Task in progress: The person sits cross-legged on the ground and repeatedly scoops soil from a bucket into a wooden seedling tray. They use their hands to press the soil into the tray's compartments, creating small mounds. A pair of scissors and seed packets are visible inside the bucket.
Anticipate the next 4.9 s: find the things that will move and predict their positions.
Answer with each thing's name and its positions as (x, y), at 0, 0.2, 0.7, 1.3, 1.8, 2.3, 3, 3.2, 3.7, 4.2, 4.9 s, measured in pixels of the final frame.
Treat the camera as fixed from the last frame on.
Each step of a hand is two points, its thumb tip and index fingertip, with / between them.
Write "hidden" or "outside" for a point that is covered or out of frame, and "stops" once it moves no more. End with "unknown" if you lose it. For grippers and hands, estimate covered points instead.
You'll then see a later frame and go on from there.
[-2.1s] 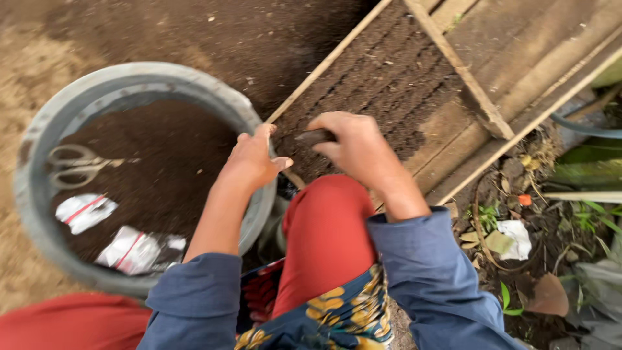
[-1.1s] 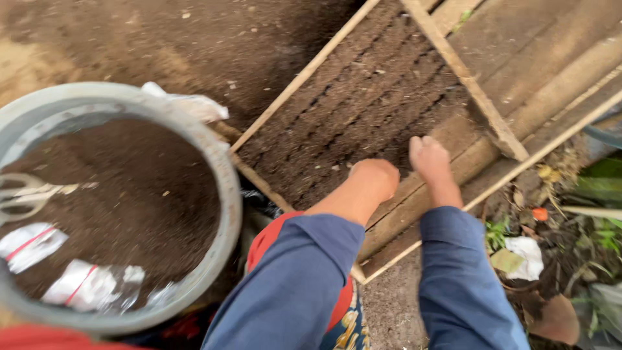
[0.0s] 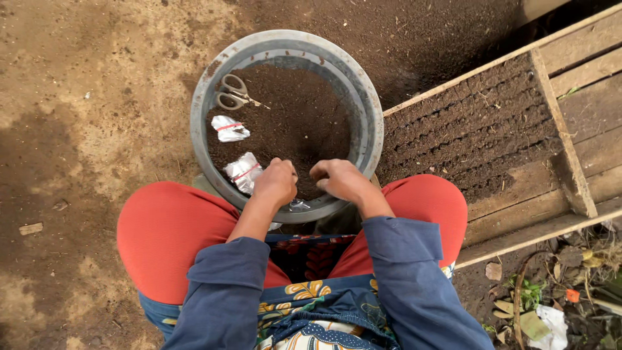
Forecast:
small clear plastic seedling bag: (299, 205) (299, 205) (310, 154) (309, 125) (315, 132) (308, 143) (280, 147) (289, 148) (292, 141) (292, 142) (302, 148)
left hand: (295, 179)/(290, 178) (286, 169)/(282, 162) (299, 136)/(297, 135) (311, 140)/(307, 135) (308, 139)/(305, 138) (295, 129)/(298, 115) (266, 145)/(275, 144) (281, 150)/(289, 145) (294, 150)/(291, 139) (299, 157)/(297, 133) (325, 159)/(310, 140)
right hand: (317, 181)/(310, 175) (299, 191)/(307, 191) (309, 153)/(309, 152) (320, 125)/(322, 129) (317, 130)/(320, 128) (307, 142)/(318, 142) (275, 151)/(279, 146) (308, 110)/(304, 115) (297, 108)/(287, 114) (305, 146)/(296, 144) (318, 77)/(317, 108)

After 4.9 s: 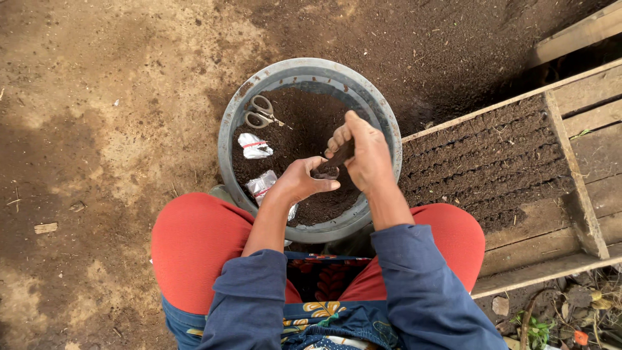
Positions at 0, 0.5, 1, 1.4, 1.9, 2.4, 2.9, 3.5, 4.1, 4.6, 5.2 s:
larger white plastic packet with red band: (262, 187) (262, 187) (262, 187) (262, 187) (262, 187) (262, 187) (299, 191) (290, 137) (289, 118) (284, 115) (286, 113)
small clear plastic seedling bag: (325, 172) (346, 173) (547, 200) (547, 219) hidden hidden hidden hidden hidden hidden hidden
left hand: (346, 185)/(331, 164) (354, 195)/(350, 169) (463, 193)/(466, 180) (494, 230)/(502, 222) (499, 239)/(500, 231) (300, 164)/(295, 153) (284, 169)/(276, 173) (285, 149)/(276, 138) (286, 132)/(278, 120) (282, 129)/(272, 119) (285, 129)/(274, 117)
right hand: (349, 109)/(346, 138) (350, 188)/(342, 167) (541, 207)/(550, 195) (542, 225)/(543, 218) (511, 201)/(514, 208) (444, 177)/(419, 162) (317, 222)/(304, 219) (300, 212)/(307, 215) (254, 186)/(257, 183) (304, 194)/(308, 192) (282, 190)/(284, 177)

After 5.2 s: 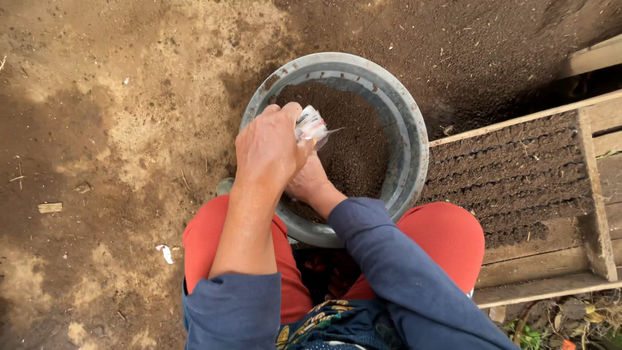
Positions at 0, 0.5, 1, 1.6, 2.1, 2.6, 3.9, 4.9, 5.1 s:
larger white plastic packet with red band: (310, 126) (292, 122) (305, 132) (308, 183) (311, 198) (315, 204) (320, 203) stops
small clear plastic seedling bag: hidden hidden hidden hidden hidden (340, 188) (365, 179) (362, 177) (355, 165)
left hand: (307, 143)/(296, 128) (291, 141)/(280, 124) (300, 148)/(292, 131) (309, 181)/(299, 166) (308, 193)/(297, 176) (335, 183)/(333, 177) (362, 185)/(369, 179) (365, 188)/(365, 167) (368, 181)/(362, 162)
right hand: (291, 195)/(294, 181) (303, 109)/(304, 107) (305, 156)/(316, 161) (313, 190)/(315, 181) (339, 180)/(335, 175) (342, 185)/(347, 176) (400, 139)/(391, 139) (377, 187)/(366, 175) (355, 195)/(360, 175)

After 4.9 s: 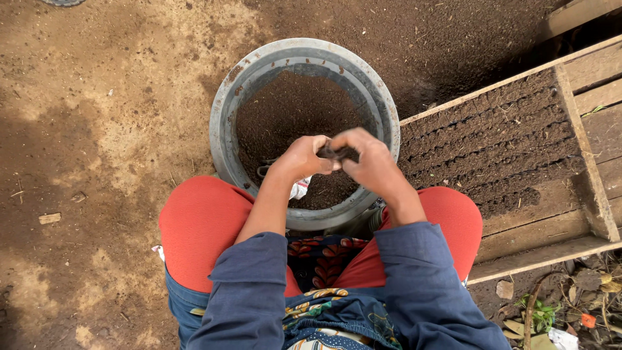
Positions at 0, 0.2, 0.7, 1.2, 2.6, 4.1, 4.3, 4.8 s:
larger white plastic packet with red band: (298, 188) (298, 188) (298, 188) (298, 188) (298, 188) (296, 177) (296, 178) (293, 163)
small clear plastic seedling bag: (330, 154) (327, 144) (338, 156) (365, 151) hidden hidden hidden hidden
left hand: (336, 165)/(337, 146) (339, 158)/(335, 142) (353, 170)/(346, 150) (362, 172)/(361, 144) (521, 173)/(529, 165) (289, 185)/(281, 167) (289, 183)/(282, 168) (296, 158)/(283, 137)
right hand: (342, 160)/(330, 149) (329, 174)/(333, 154) (359, 98)/(351, 123) (371, 161)/(370, 147) (527, 182)/(533, 179) (317, 168)/(314, 160) (308, 172)/(302, 162) (297, 148)/(299, 148)

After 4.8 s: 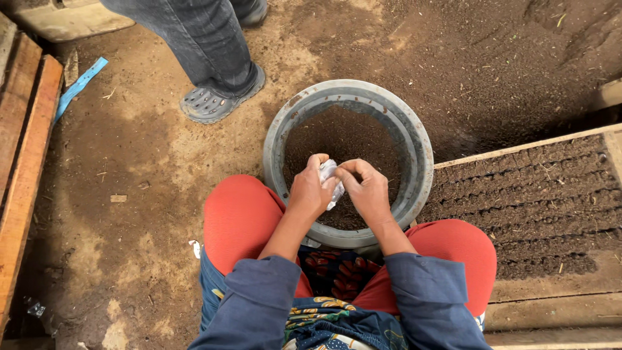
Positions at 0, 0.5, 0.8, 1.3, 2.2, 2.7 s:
larger white plastic packet with red band: (331, 182) (335, 183) (335, 185) (337, 186) (305, 190) (305, 190)
left hand: (334, 179)/(326, 159) (337, 161)/(330, 154) (339, 164)/(332, 158) (343, 168)/(337, 166) (350, 159)/(342, 162) (339, 156)/(350, 171)
right hand: (337, 170)/(338, 170) (339, 168)/(341, 166) (337, 171)/(340, 171) (335, 182)/(341, 179) (354, 172)/(360, 175) (347, 159)/(348, 187)

